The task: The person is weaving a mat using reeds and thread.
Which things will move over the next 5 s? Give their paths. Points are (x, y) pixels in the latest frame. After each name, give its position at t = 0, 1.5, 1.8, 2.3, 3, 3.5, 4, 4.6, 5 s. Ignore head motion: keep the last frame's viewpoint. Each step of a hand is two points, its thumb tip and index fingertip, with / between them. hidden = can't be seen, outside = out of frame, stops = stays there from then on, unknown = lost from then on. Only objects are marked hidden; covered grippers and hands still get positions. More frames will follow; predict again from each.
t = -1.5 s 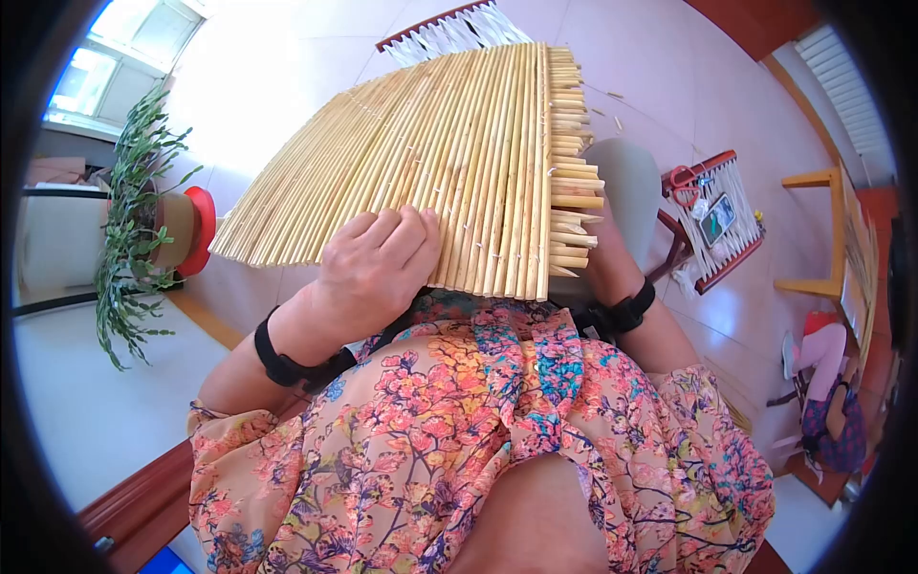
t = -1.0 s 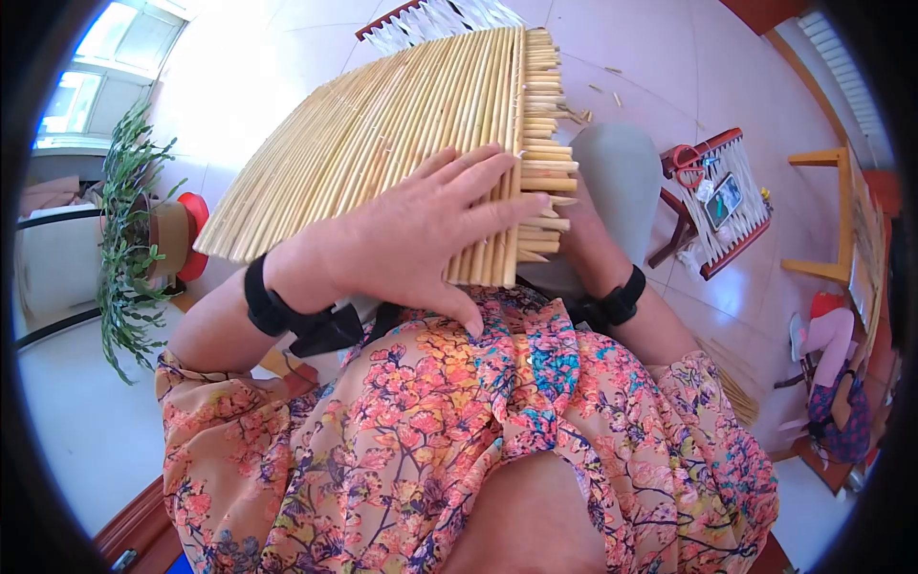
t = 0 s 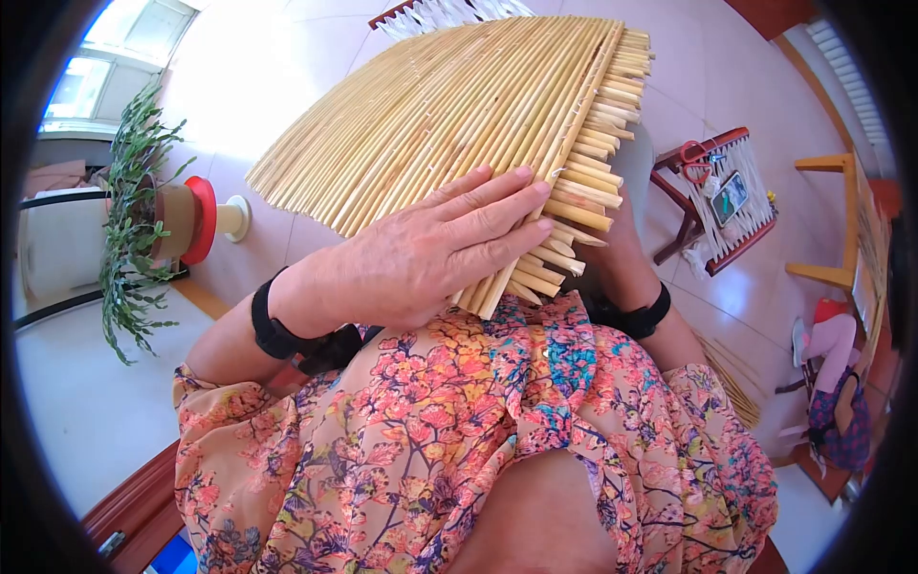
left hand: (452, 271)/(551, 216) (550, 190)/(534, 185) (553, 192)/(536, 187) (554, 199)/(536, 193) (557, 197)/(540, 194) (555, 201)/(548, 192) (555, 202)/(551, 193) (551, 199)/(545, 192) (548, 197)/(535, 191)

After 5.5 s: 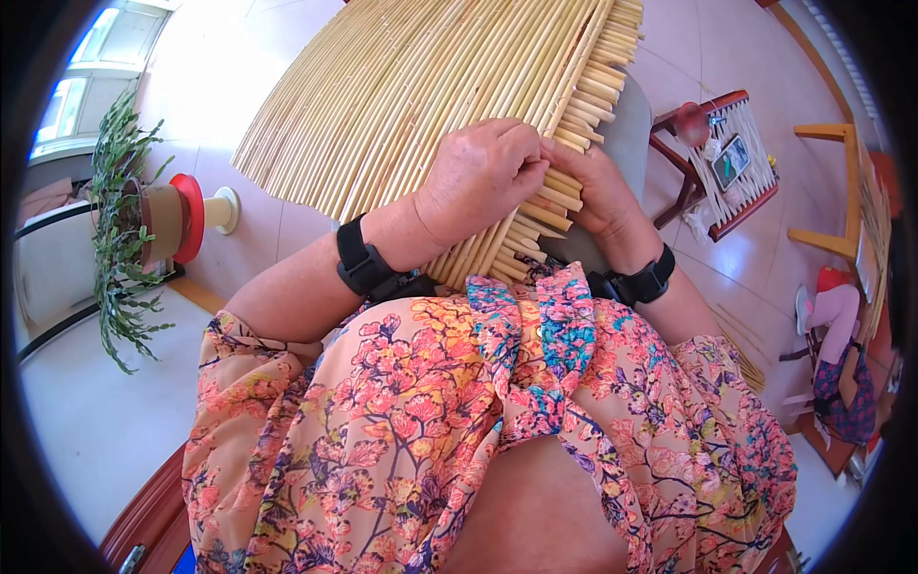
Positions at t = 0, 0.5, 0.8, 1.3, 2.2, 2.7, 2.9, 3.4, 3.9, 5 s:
woven reed mat: (439, 90) (443, 92) (441, 92) (442, 92) (438, 75) (450, 67) (466, 63) (484, 82) (482, 87) (464, 86)
left hand: (539, 160)/(525, 158) (539, 165)/(532, 158) (546, 161)/(525, 162) (546, 159)/(525, 163) (533, 103)/(511, 104) (557, 92)/(535, 89) (582, 80)/(559, 75) (588, 134)/(585, 123) (576, 151)/(569, 137) (576, 138)/(560, 126)
right hand: (545, 137)/(529, 129) (547, 144)/(531, 130) (548, 140)/(530, 128) (549, 137)/(530, 127) (556, 126)/(538, 105) (586, 114)/(560, 99) (587, 122)/(579, 101) (588, 153)/(585, 128) (595, 137)/(575, 120) (585, 114)/(563, 115)

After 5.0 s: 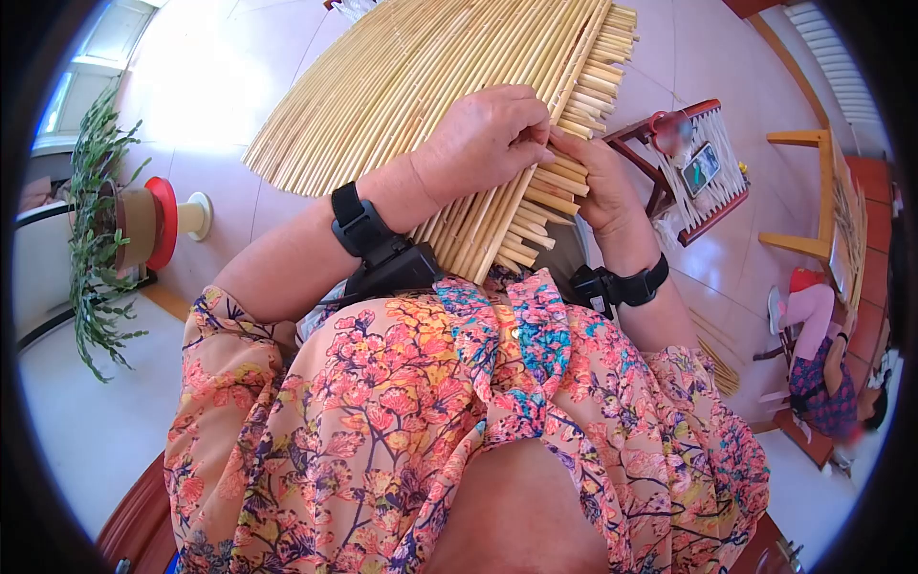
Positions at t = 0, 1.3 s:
woven reed mat: (442, 95) (423, 101)
right hand: (557, 123)/(536, 124) (582, 127)/(568, 130)

